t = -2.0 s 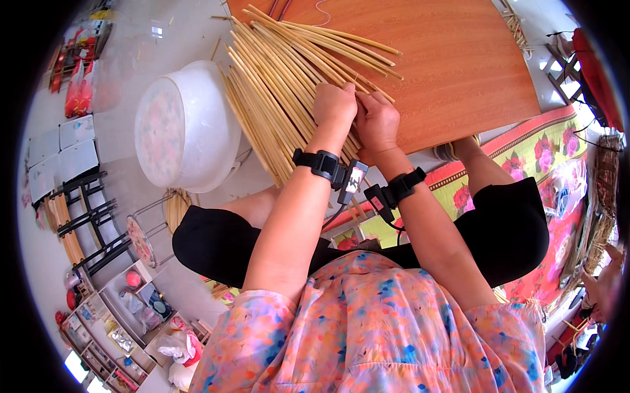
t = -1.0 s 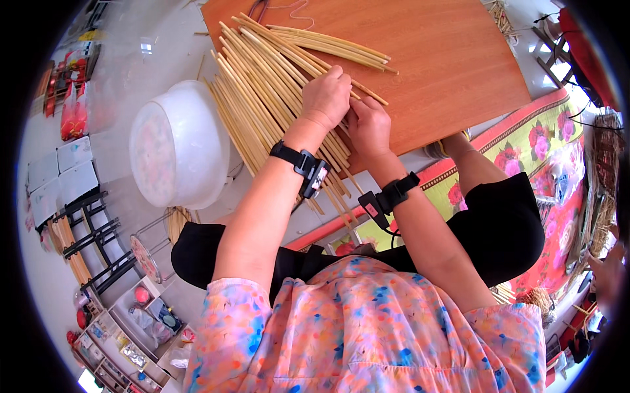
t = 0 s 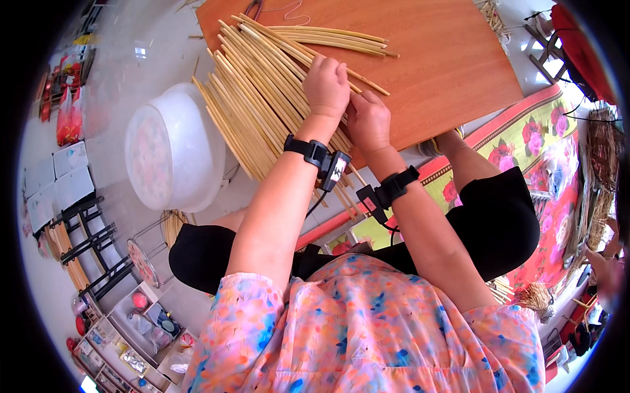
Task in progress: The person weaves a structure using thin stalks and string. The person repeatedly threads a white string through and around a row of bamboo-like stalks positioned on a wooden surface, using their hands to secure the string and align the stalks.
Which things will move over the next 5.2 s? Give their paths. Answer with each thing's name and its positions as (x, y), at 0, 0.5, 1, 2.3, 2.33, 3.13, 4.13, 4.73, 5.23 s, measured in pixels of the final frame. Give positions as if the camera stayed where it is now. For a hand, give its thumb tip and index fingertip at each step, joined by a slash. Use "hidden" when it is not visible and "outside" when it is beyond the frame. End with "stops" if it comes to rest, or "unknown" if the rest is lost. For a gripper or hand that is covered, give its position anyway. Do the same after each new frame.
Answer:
needle with white string: (344, 120) (338, 97) (343, 65) (326, 93) (329, 93) (342, 104) stops
left hand: (341, 63)/(334, 72) (331, 65)/(331, 75) (335, 12)/(340, 20) (324, 104)/(327, 100) (327, 106)/(329, 102) (336, 112)/(338, 108) (334, 111)/(335, 111) stops
right hand: (347, 99)/(345, 93) (347, 102)/(348, 97) (351, 110)/(350, 103) (360, 100)/(364, 101) (359, 100)/(364, 100) (353, 98)/(357, 94) stops

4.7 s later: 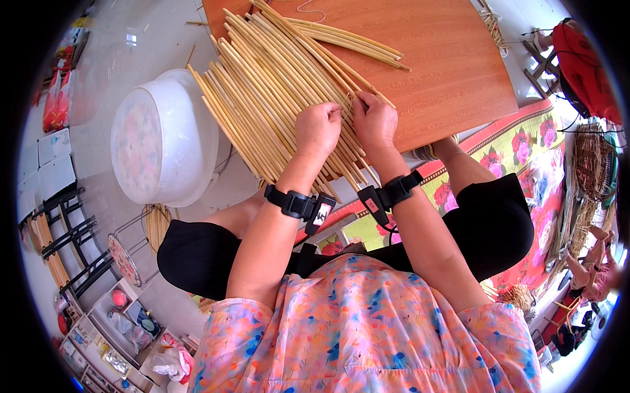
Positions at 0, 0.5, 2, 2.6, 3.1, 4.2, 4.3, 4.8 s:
needle with white string: (345, 103) (347, 99) (349, 94) (350, 83) (351, 73) (347, 108) stops
mat of stitched stalks: (276, 108) (276, 108) (276, 100) (276, 98) (275, 95) (277, 105) stops
thin yellow stalk: (311, 53) (312, 54) (312, 49) (313, 49) (296, 34) hidden hidden hidden
thin yellow stalk: (327, 53) (327, 53) (327, 53) (327, 53) (327, 53) (316, 44) stops
left hand: (340, 110)/(340, 110) (341, 106)/(341, 107) (344, 74)/(332, 72) (358, 72)/(353, 75) (349, 25)/(352, 32) (339, 100)/(340, 99) (340, 102)/(342, 98) (342, 106)/(343, 98)

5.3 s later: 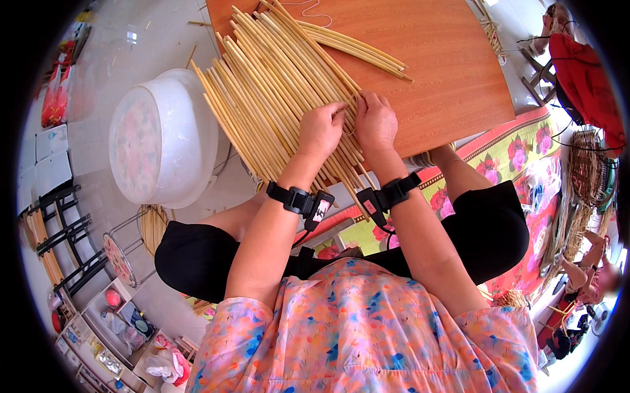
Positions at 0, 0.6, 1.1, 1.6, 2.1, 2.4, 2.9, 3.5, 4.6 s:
thin yellow stalk: (319, 49) (321, 50) (328, 47) (323, 48) (321, 47) (317, 47) (317, 44) (306, 48) hidden
thin yellow stalk: hidden hidden hidden hidden hidden (354, 56) (354, 56) (354, 56) (326, 66)
left hand: (343, 113)/(345, 106) (343, 106)/(339, 107) (346, 102)/(343, 102) (347, 88)/(339, 95) (350, 85)/(330, 89) (346, 81)/(330, 79) (357, 92)/(354, 91) (388, 61)/(383, 63) (336, 102)/(335, 105)
right hand: (361, 98)/(363, 94) (359, 100)/(360, 94) (361, 98)/(361, 93) (357, 101)/(355, 96) (355, 107)/(354, 95) (355, 107)/(353, 97) (356, 102)/(356, 101) (352, 106)/(353, 105) (357, 97)/(364, 98)

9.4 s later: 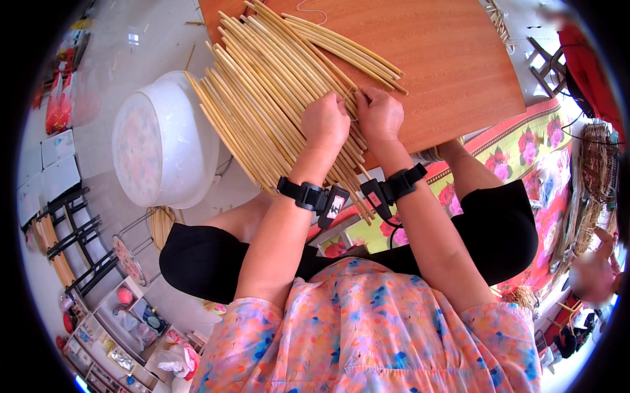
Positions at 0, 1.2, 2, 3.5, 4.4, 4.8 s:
needle with white string: (351, 102) (352, 94) (352, 106) (348, 94) (350, 76) (353, 70)
thin yellow stalk: (321, 59) (317, 58) (318, 59) (307, 49) hidden hidden
left hand: (342, 101)/(339, 104) (345, 86)/(340, 91) (342, 91)/(343, 94) (345, 76)/(334, 73) (364, 33)/(364, 39) (347, 23)/(351, 31)
right hand: (358, 92)/(362, 90) (358, 91)/(359, 87) (360, 88)/(363, 91) (350, 95)/(351, 91) (350, 100)/(350, 97) (358, 102)/(357, 106)

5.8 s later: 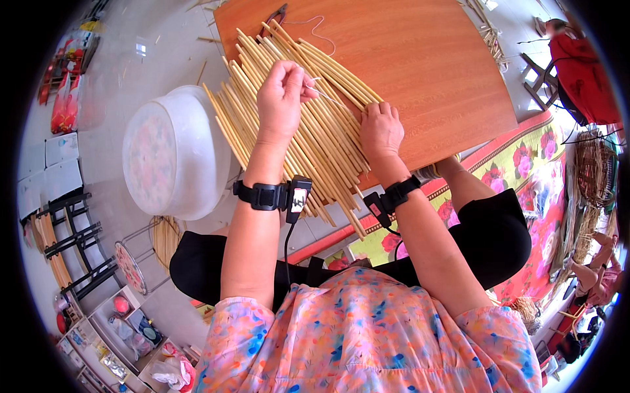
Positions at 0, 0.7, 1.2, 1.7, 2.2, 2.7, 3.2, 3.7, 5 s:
needle with white string: (330, 97) (350, 109) (353, 111) (353, 113) (351, 114) (351, 113) (352, 113) (357, 114) hidden
mat of stitched stalks: (291, 124) (286, 123) (285, 122) (285, 122) (285, 123) (283, 123) (283, 122) (283, 122) (280, 118)
thin yellow stalk: (340, 83) (338, 83) (337, 81) (337, 82) (336, 82) (335, 82) (333, 80) (332, 81) (320, 69)
left hand: (301, 70)/(305, 77) (342, 118)/(343, 116) (345, 122)/(345, 119) (347, 123)/(346, 121) (343, 123)/(344, 120) (346, 123)/(346, 122) (346, 119)/(344, 118) (352, 104)/(343, 109) (361, 94)/(356, 93)

